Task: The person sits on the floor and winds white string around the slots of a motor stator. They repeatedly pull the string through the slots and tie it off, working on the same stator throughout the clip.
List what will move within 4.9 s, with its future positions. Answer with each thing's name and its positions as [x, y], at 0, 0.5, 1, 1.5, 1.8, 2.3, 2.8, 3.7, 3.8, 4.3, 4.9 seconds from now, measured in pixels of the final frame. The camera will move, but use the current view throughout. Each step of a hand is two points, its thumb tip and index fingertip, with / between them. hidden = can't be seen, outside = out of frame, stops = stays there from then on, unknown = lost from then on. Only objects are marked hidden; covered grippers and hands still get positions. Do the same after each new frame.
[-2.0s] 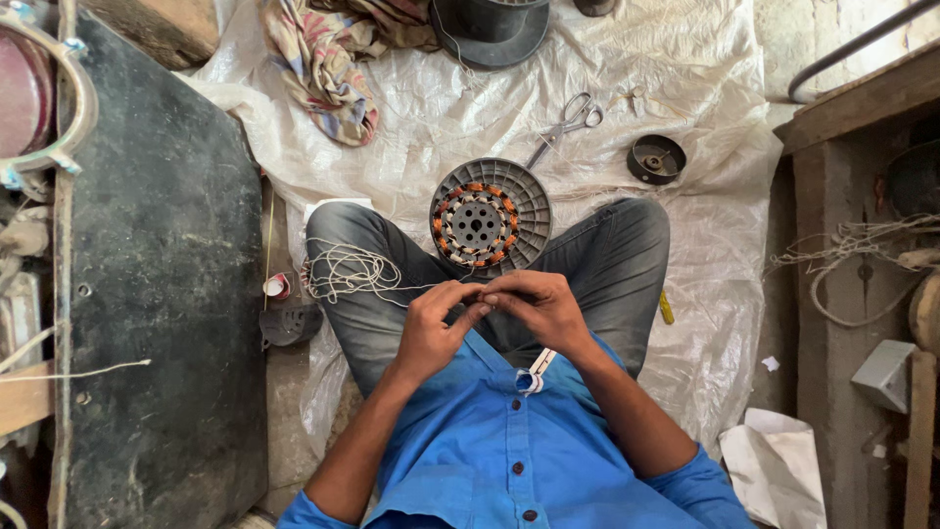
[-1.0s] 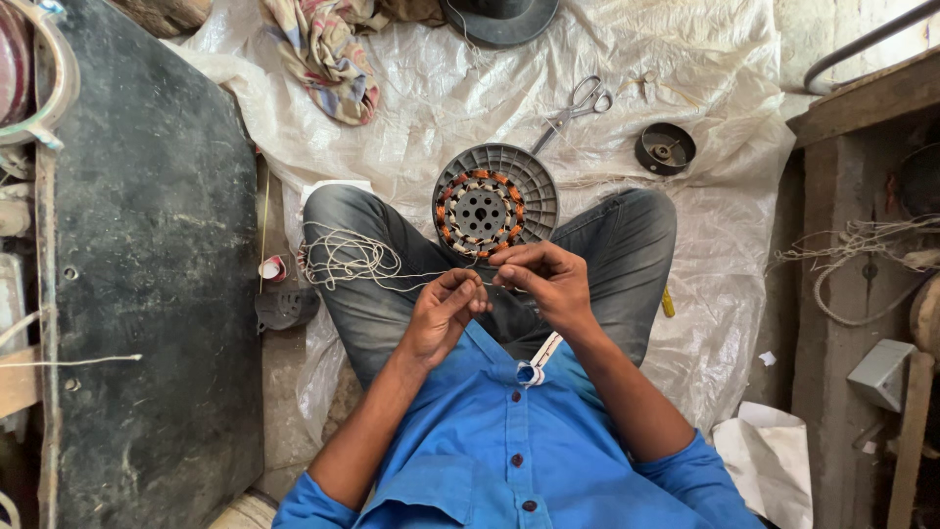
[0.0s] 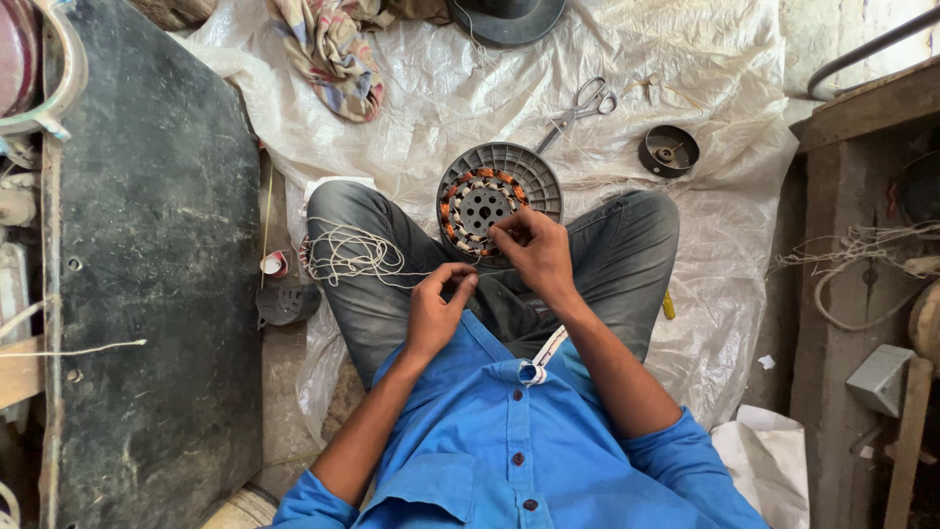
white string: [367, 257] [367, 256] [372, 257] [373, 262] [469, 258] [482, 257] [483, 254] [498, 261] [498, 260] [502, 265] [507, 251]
left hand: [476, 278]/[474, 267] [485, 267]/[484, 257] [479, 273]/[478, 273] [488, 313]/[491, 315] [463, 269]/[473, 280] [479, 270]/[482, 255] [468, 269]/[468, 256] [477, 269]/[482, 259] [469, 269]/[474, 259] [475, 273]/[478, 261] [472, 275]/[478, 266]
right hand: [494, 232]/[501, 229] [490, 237]/[500, 227] [463, 351]/[455, 335] [508, 306]/[496, 291] [754, 250]/[703, 228] [530, 284]/[545, 268] [716, 214]/[738, 202] [535, 308]/[529, 299] [592, 301]/[586, 290] [523, 309]/[525, 297] [537, 277]/[557, 261]

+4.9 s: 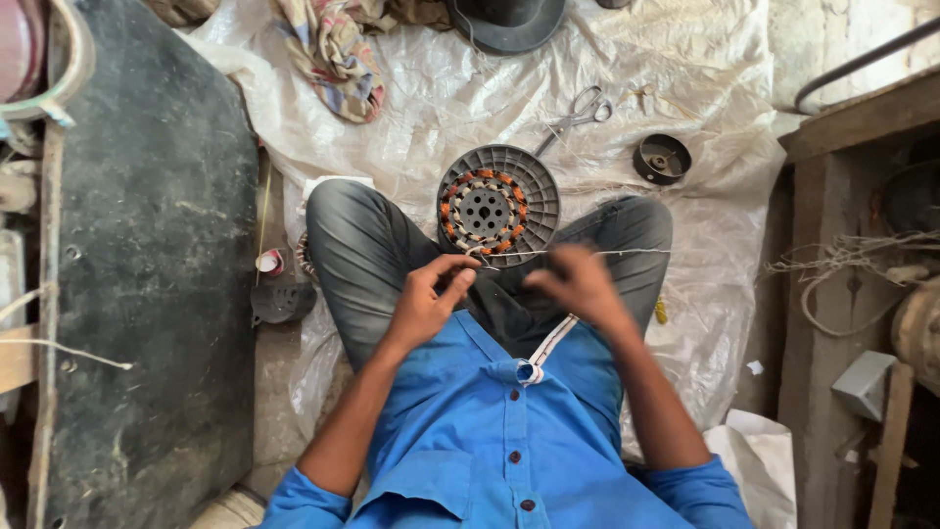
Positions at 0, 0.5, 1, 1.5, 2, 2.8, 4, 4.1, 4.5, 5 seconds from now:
white string: [507, 254] [547, 257] [586, 252] [574, 262] [582, 262] [592, 241] [578, 288] [572, 300] [562, 296] [566, 311]
left hand: [473, 276]/[478, 269] [478, 281]/[485, 274] [481, 258]/[493, 252] [486, 262]/[486, 247] [486, 262]/[485, 248] [488, 266]/[491, 249] [479, 262]/[481, 246] stops
right hand: [535, 281]/[556, 266] [685, 217]/[686, 205] [498, 276]/[496, 264] [497, 271]/[505, 264] [493, 245]/[497, 234] [723, 227]/[710, 235] [495, 301]/[485, 291] [481, 313]/[470, 303] [466, 321]/[455, 313] [470, 337]/[459, 328]

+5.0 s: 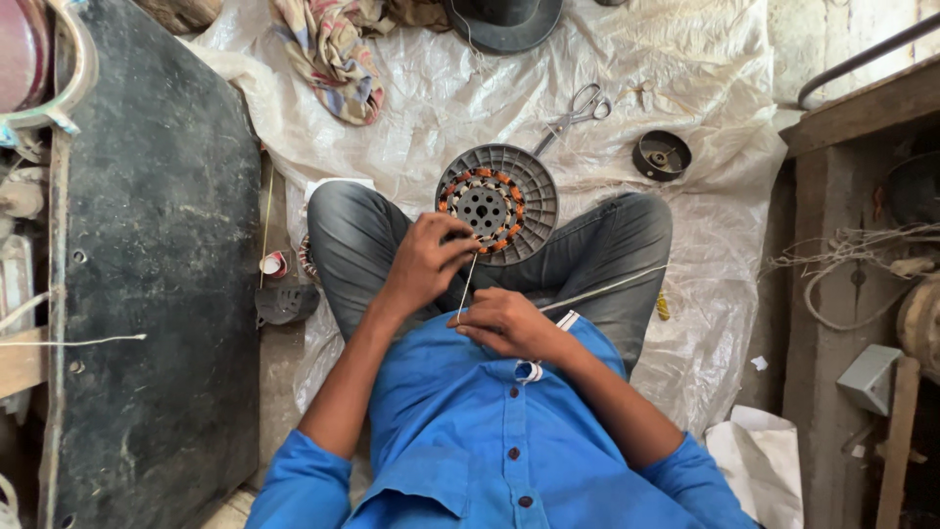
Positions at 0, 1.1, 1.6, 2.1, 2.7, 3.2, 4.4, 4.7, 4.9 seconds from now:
white string: [558, 304] [522, 266] [489, 261] [428, 259] [378, 250] [361, 249] [436, 263] [364, 247] [367, 246]
left hand: [468, 259]/[475, 246] [423, 305]/[425, 291] [386, 270]/[400, 265] [476, 304]/[481, 286] [480, 290]/[484, 272] [467, 295]/[451, 240] [433, 270]/[408, 226] [510, 305]/[500, 301] [492, 302]/[484, 280]
right hand: [463, 333]/[452, 323] [683, 202]/[686, 197] [568, 262]/[570, 252] [501, 293]/[500, 280] [506, 288]/[504, 277] [512, 292]/[512, 280] [555, 267]/[555, 258] [519, 279]/[518, 265] [531, 289]/[527, 277]

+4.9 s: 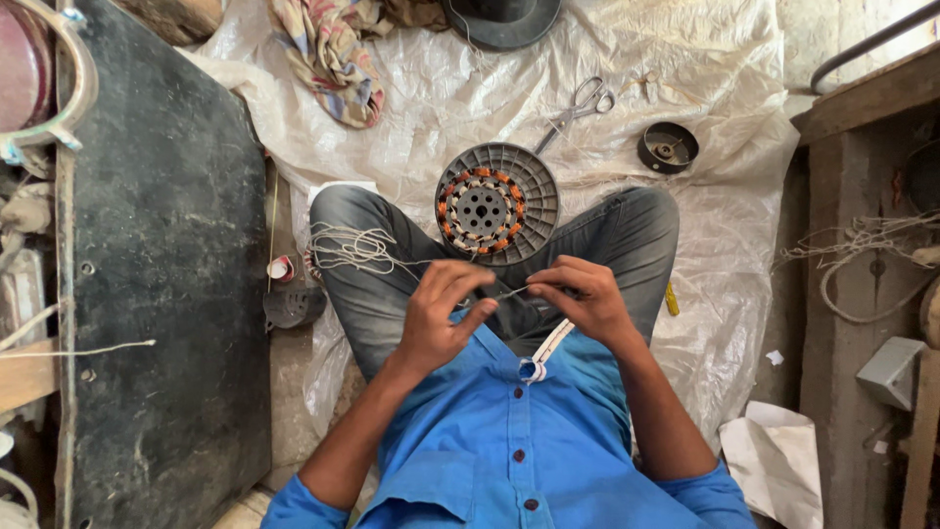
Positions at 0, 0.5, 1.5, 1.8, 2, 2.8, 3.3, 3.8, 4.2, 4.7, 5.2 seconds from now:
white string: [367, 250] [366, 252] [365, 252] [367, 249] [367, 250] [363, 250] [364, 250] [364, 251] [365, 249] [369, 255] [463, 257]
left hand: [493, 304]/[484, 281] [493, 305]/[497, 300] [486, 299]/[487, 288] [489, 296]/[487, 290] [487, 280]/[488, 277] [475, 274]/[468, 260] [481, 267]/[475, 252] [482, 269]/[482, 259] [477, 280]/[479, 272] [493, 330]/[502, 323] [438, 266]/[463, 271]
right hand: [533, 290]/[530, 277] [533, 301]/[528, 284] [508, 291]/[499, 280] [506, 291]/[507, 277] [512, 274]/[513, 266] [491, 239]/[492, 230] [491, 241]/[494, 231] [490, 239]/[495, 230] [463, 341]/[458, 317] [518, 313]/[506, 283] [785, 191]/[772, 186]

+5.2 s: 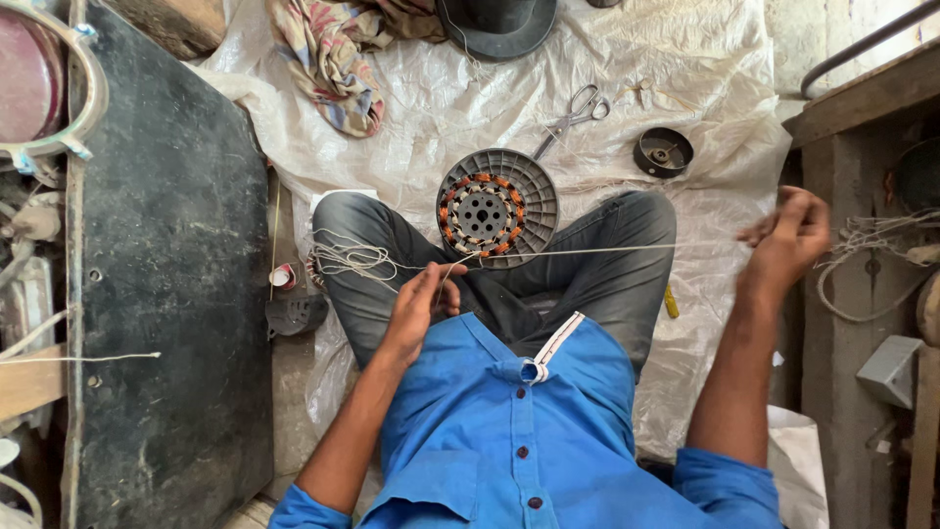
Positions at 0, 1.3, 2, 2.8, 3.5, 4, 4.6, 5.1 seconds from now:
white string: [463, 260] [478, 258] [490, 256] [529, 250] [524, 247] [563, 254] [584, 283] [587, 282]
left hand: [438, 270]/[463, 274] [454, 282]/[451, 275] [451, 278]/[447, 273] [455, 283]/[455, 281] [458, 275]/[472, 274] [444, 206]/[435, 182] [468, 261]/[467, 247] [475, 264]/[473, 245]
right hand: [778, 191]/[765, 187] [743, 227]/[715, 214] [712, 227]/[722, 208] [705, 213]/[723, 190] [596, 236]/[601, 217] [489, 272]/[489, 261] [484, 243]/[482, 232] [499, 239]/[506, 228]

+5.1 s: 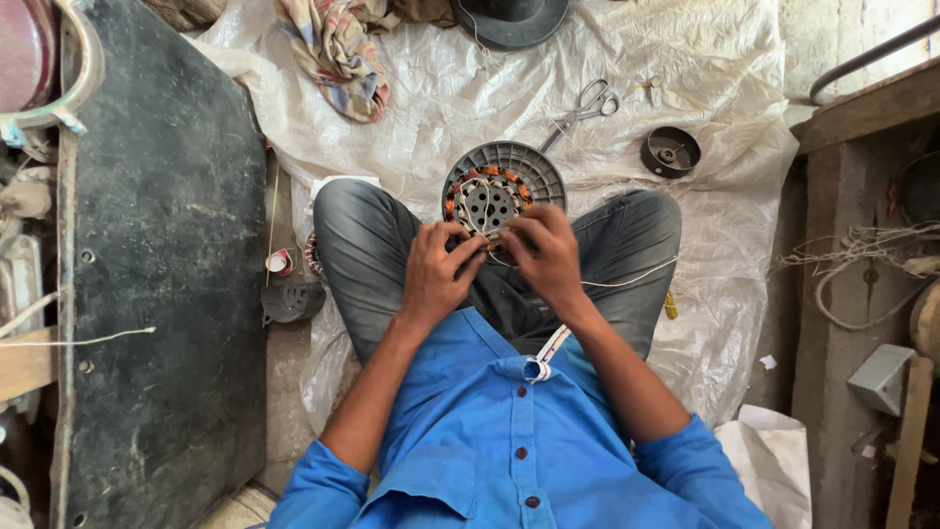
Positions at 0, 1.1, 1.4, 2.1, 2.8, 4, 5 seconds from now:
white string: [595, 284] [592, 288] [566, 296] [564, 295] [523, 286] [479, 286] [436, 234]
left hand: [482, 260]/[482, 240] [480, 261]/[482, 240] [479, 259]/[482, 241] [479, 302]/[491, 288] [479, 312]/[475, 305] [451, 306]/[470, 290] [440, 250]/[410, 198]
right hand: [507, 236]/[515, 225] [525, 283]/[521, 277] [470, 322]/[460, 309] [478, 334]/[476, 326] [569, 271]/[569, 263] [518, 293]/[519, 283] [523, 261]/[526, 253]

